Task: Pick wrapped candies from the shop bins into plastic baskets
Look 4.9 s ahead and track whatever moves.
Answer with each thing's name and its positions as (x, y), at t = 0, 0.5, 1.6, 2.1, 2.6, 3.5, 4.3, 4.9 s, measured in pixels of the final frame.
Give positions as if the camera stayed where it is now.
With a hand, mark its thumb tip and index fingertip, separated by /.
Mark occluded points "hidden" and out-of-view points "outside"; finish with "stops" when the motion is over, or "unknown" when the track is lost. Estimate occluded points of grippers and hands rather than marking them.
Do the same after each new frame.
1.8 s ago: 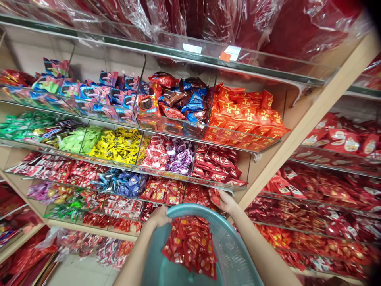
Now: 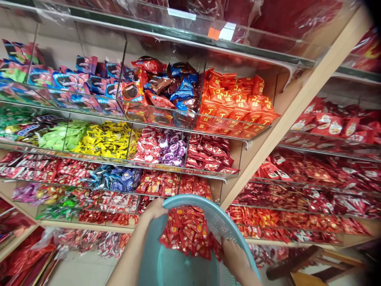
teal plastic basket: (196, 245) (196, 245) (196, 246) (194, 237) (194, 240) (194, 246) stops
handful of red wrapped candies: (216, 248) (214, 240) (215, 241) (215, 241) hidden hidden hidden hidden
handful of red wrapped candies: hidden hidden hidden hidden (202, 189) (217, 228) (216, 230) (214, 229)
right hand: (225, 248)/(221, 244) (220, 244)/(219, 238) (213, 202)/(209, 200) (204, 195)/(199, 178) (205, 189)/(201, 180) (216, 226)/(215, 224) (217, 226)/(217, 225) (215, 224)/(210, 217)

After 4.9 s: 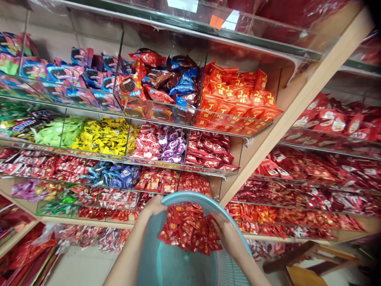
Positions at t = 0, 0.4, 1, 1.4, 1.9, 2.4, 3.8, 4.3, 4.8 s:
right hand: (214, 220)/(209, 213) (208, 230)/(205, 217) (197, 186)/(206, 182) (195, 185)/(203, 188) (194, 185)/(205, 186) (203, 185)/(204, 186) unknown

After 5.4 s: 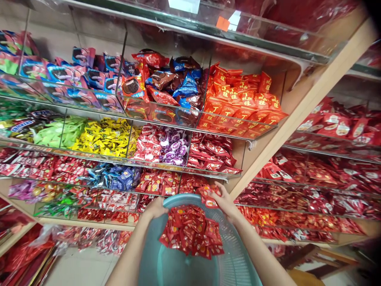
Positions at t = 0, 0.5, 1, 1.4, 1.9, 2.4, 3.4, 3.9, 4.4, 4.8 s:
handful of red wrapped candies: (209, 196) (222, 219) (221, 220) (227, 218) (213, 213) (214, 215) (218, 210) (220, 226) (218, 234) (211, 228)
right hand: (210, 192)/(214, 182) (219, 220)/(227, 205) (218, 222)/(225, 207) (222, 219)/(231, 204) (211, 217)/(214, 200) (212, 218)/(217, 202) (214, 209)/(221, 198) (219, 220)/(222, 229) (216, 221)/(215, 237) (211, 233)/(219, 243)

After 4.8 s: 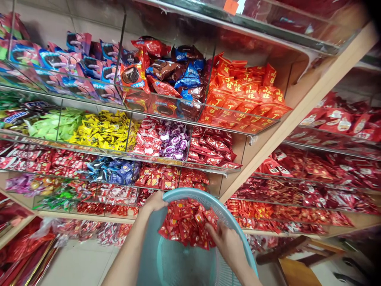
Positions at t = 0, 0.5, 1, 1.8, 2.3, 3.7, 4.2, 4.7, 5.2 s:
teal plastic basket: (195, 241) (195, 241) (194, 241) (194, 240) (195, 241) (196, 239) (193, 233) stops
right hand: (210, 225)/(217, 234) (210, 238)/(208, 239) (215, 218)/(216, 224) (202, 225)/(200, 208) (213, 216)/(207, 210) (201, 181)/(201, 185) unknown

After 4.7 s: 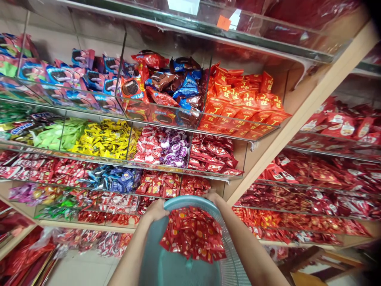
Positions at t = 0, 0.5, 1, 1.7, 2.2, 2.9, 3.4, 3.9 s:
handful of red wrapped candies: (202, 188) (203, 190) (201, 189) (204, 185) (202, 189) (203, 187) (184, 204) (185, 215)
right hand: (198, 193)/(202, 195) (203, 190)/(204, 191) (195, 195)/(196, 199) (204, 191)/(203, 185) (202, 201)/(201, 192) (205, 195)/(203, 188) (185, 211)/(182, 203) (201, 230)/(193, 210)

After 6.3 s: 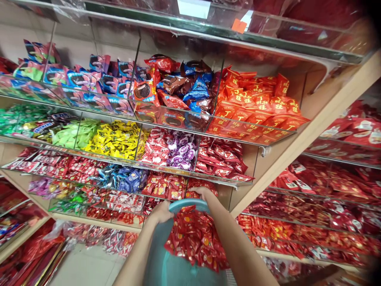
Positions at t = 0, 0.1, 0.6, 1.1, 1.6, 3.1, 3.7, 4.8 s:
handful of red wrapped candies: (194, 192) (194, 192) (194, 192) (201, 190) (211, 205) hidden (216, 217) (206, 215)

